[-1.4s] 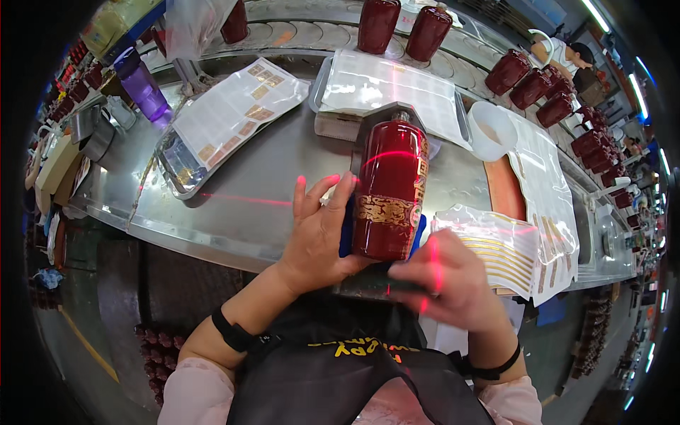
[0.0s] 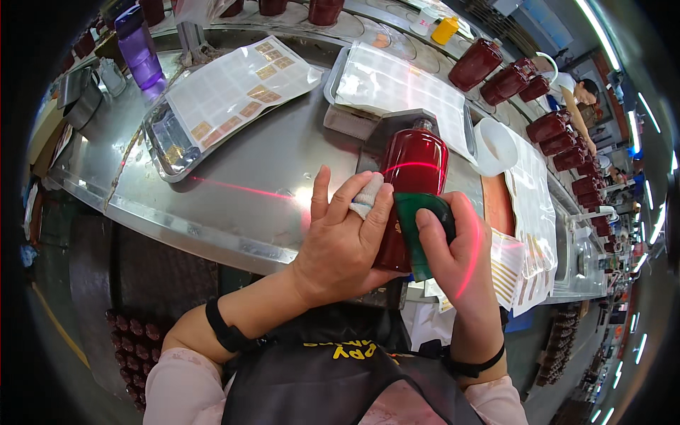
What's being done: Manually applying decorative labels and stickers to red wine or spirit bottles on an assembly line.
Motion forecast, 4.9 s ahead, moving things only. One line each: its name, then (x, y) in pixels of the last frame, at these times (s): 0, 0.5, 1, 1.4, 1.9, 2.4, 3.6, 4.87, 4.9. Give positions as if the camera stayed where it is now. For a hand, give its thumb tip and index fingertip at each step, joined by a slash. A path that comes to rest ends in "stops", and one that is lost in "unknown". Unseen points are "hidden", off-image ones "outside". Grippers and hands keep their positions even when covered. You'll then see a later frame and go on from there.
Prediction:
red liquor bottle with gold decals: (410, 191) (401, 196) (391, 193) (400, 194) (405, 195) stops
green plastic scraper: (422, 225) (418, 282) (402, 308) (427, 246) (417, 248) (417, 249) (414, 253) (428, 291) (441, 268)
small white wiping cloth: (367, 195) (349, 194) (349, 189) (368, 235) (394, 233) (414, 190) (406, 156) (347, 225) (349, 223)
left hand: (401, 268)/(388, 186) (381, 267)/(368, 180) (366, 266)/(362, 182) (379, 293)/(388, 232) (395, 296)/(412, 240) (415, 245)/(434, 198) (409, 185)/(416, 152) (367, 276)/(374, 220) (367, 275)/(377, 218)
right hand: (427, 212)/(434, 210) (424, 290)/(428, 272) (416, 293)/(424, 280) (430, 237)/(426, 232) (423, 238)/(413, 236) (422, 242)/(412, 240) (421, 244)/(412, 241) (411, 296)/(424, 278) (418, 288)/(432, 271)

